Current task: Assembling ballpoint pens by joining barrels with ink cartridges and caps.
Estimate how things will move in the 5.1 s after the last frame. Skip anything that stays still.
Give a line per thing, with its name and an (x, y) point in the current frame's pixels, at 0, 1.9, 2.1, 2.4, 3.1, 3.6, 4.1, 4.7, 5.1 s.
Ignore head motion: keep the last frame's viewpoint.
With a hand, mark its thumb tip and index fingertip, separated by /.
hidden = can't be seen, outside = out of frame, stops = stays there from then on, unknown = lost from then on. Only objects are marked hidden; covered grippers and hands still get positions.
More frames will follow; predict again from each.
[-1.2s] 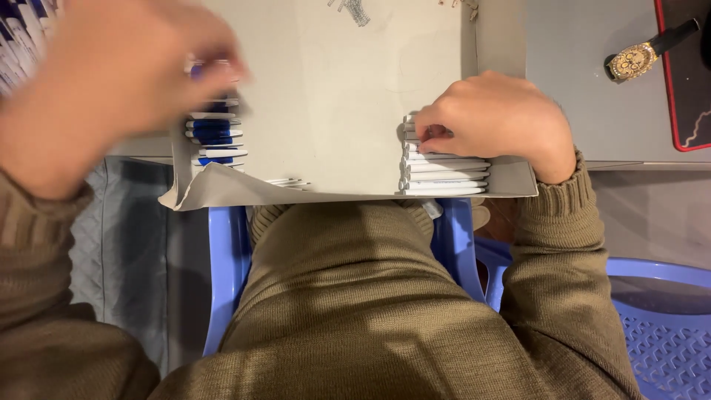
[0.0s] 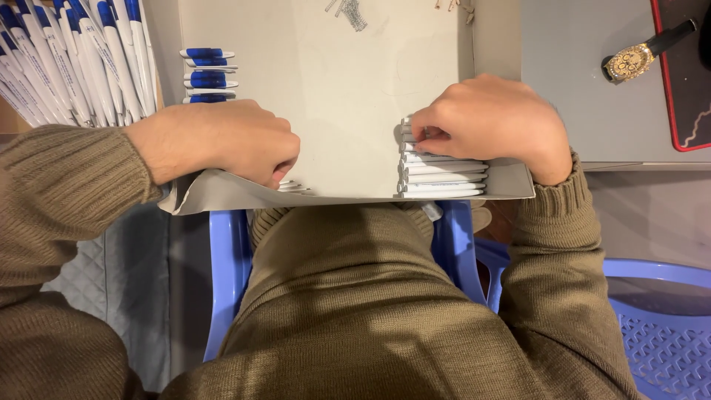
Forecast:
thin white ink cartridge: hidden hidden hidden (372, 85) (378, 109) (357, 93) (369, 101) (386, 112) (370, 88)
right hand: (428, 139)/(437, 145) (415, 139)/(429, 137) (410, 124)/(416, 118) (401, 122)/(407, 107) (408, 120)/(417, 124) (411, 102)/(409, 115) (409, 108)/(404, 116) (407, 116)/(414, 119) (413, 113)/(411, 116)

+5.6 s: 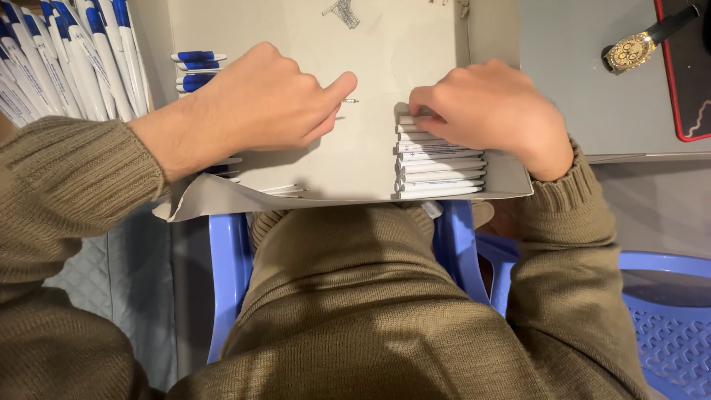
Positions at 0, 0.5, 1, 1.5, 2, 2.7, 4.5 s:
thin white ink cartridge: (345, 100) (348, 101) (349, 99) (350, 96) (368, 102) (370, 105) hidden
white pen barrel: (428, 118) (428, 111) (426, 109) (411, 104) (407, 108) (404, 109) (400, 121)
left hand: (330, 110)/(315, 93) (331, 114)/(318, 94) (324, 96)/(309, 98) (314, 89)/(309, 95) (328, 91)/(329, 99) (336, 92)/(336, 98) (369, 54)/(369, 38)
right hand: (428, 114)/(431, 118) (433, 104)/(444, 115) (435, 110)/(441, 115) (414, 103)/(420, 96) (404, 114)/(411, 98) (405, 116)/(412, 98) (406, 118)/(412, 114)

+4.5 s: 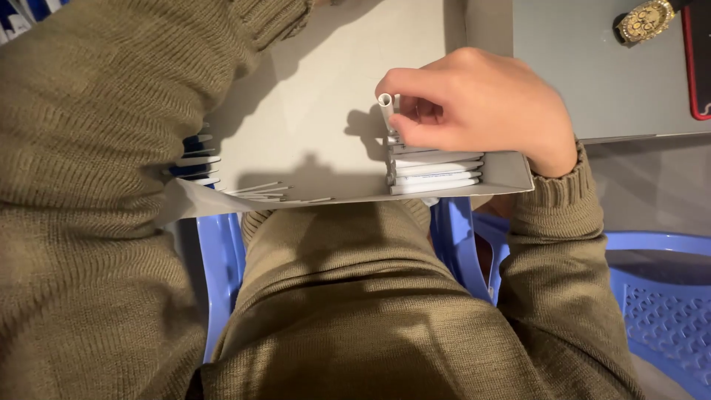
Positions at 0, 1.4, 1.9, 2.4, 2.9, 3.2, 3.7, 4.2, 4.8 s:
left hand: (357, 36)/(356, 17) (365, 87)/(372, 105) (370, 84)/(388, 98) (369, 87)/(380, 97) (381, 96)/(375, 93) (380, 98)/(373, 99) (379, 110)/(378, 103) (227, 62)/(223, 49) (103, 30)/(123, 58)
right hand: (396, 114)/(402, 108) (400, 116)/(396, 98) (393, 122)/(382, 98) (397, 117)/(395, 100) (390, 117)/(389, 105) stops

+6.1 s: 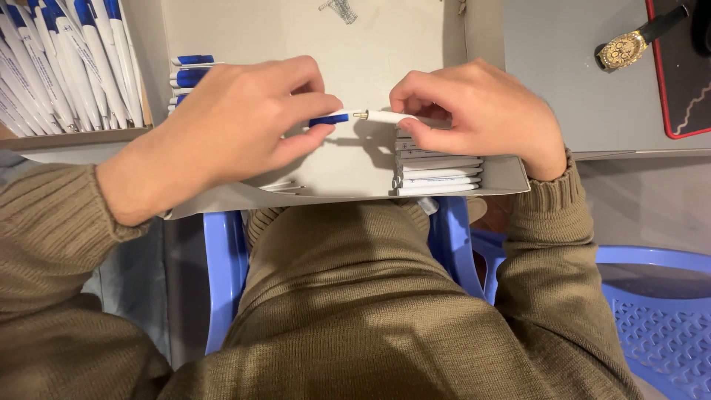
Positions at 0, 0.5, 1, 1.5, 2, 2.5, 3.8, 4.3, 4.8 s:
white pen barrel: (404, 119) (402, 120) (399, 115) (399, 112) (397, 111) (374, 95) (360, 106) (362, 102) (360, 109)
blue pen cap with white clip: (329, 119) (333, 123) (340, 120) (344, 123) (341, 121) (286, 106) (285, 118) stops
left hand: (326, 127)/(328, 108) (331, 134)/(338, 111) (348, 133)/(355, 118) (354, 133)/(359, 125) (360, 130)/(362, 129) (318, 109)/(331, 104) (314, 120)/(320, 106) (314, 117)/(326, 108) (311, 117)/(329, 107)
right hand: (409, 122)/(405, 111) (408, 124)/(402, 113) (402, 118)/(398, 112) (403, 113)/(395, 107) (396, 118)/(396, 108) (400, 116)/(390, 91) (408, 98)/(414, 124) (398, 112)/(400, 104) (395, 118)/(396, 120)

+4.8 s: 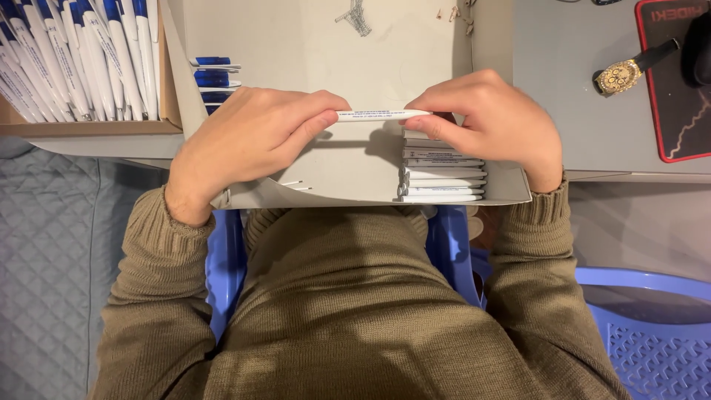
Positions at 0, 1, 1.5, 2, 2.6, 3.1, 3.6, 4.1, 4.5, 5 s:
left hand: (329, 119)/(345, 112) (335, 125)/(342, 105) (333, 117)/(339, 103) (328, 114)/(340, 108) (327, 114)/(338, 112) (335, 133)/(341, 116) (335, 131)/(341, 112) (332, 121)/(339, 110) (328, 115)/(337, 116) (326, 115)/(337, 116)
right hand: (409, 125)/(409, 128) (413, 114)/(419, 141) (410, 125)/(408, 109) (410, 122)/(411, 110) (410, 124)/(407, 119) (411, 117)/(426, 138) (417, 112)/(421, 141) (414, 117)/(422, 137) (408, 125)/(411, 124) (408, 128)/(407, 134)

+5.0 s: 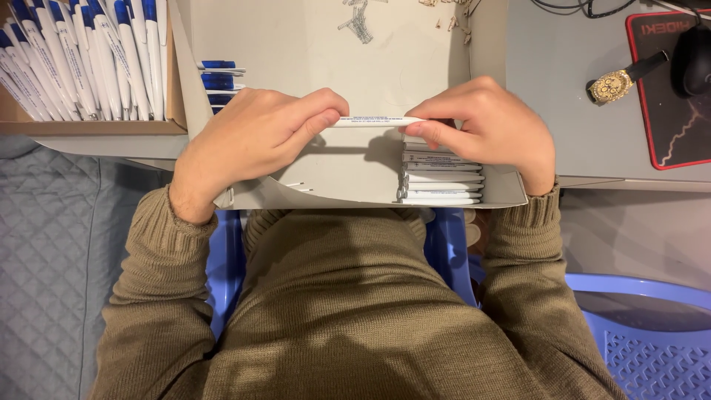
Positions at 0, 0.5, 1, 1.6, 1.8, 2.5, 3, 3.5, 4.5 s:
left hand: (329, 117)/(339, 118) (339, 136)/(341, 118) (338, 135)/(341, 117) (335, 125)/(346, 120) (335, 125)/(344, 125) (341, 138)/(347, 119) (339, 137)/(345, 118) (339, 135)/(347, 120) (334, 129)/(343, 130)
right hand: (409, 130)/(408, 137) (415, 124)/(416, 145) (416, 119)/(437, 153) (407, 137)/(402, 128) (409, 130)/(403, 130) (412, 127)/(429, 149) (415, 123)/(435, 153) (418, 122)/(434, 152) (408, 136)/(399, 134)

